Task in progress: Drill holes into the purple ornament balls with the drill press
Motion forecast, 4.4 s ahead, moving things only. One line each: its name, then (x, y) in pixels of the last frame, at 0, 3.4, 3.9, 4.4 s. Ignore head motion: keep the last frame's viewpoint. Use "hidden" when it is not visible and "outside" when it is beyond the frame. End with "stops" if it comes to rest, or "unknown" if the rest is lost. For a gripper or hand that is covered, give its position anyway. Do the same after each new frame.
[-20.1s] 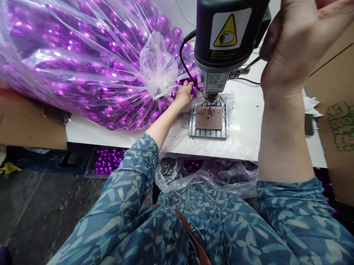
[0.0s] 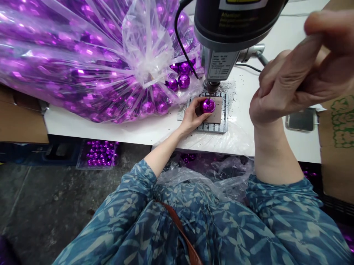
shiny purple ornament ball: (184, 82) (206, 103) (208, 106) (209, 106)

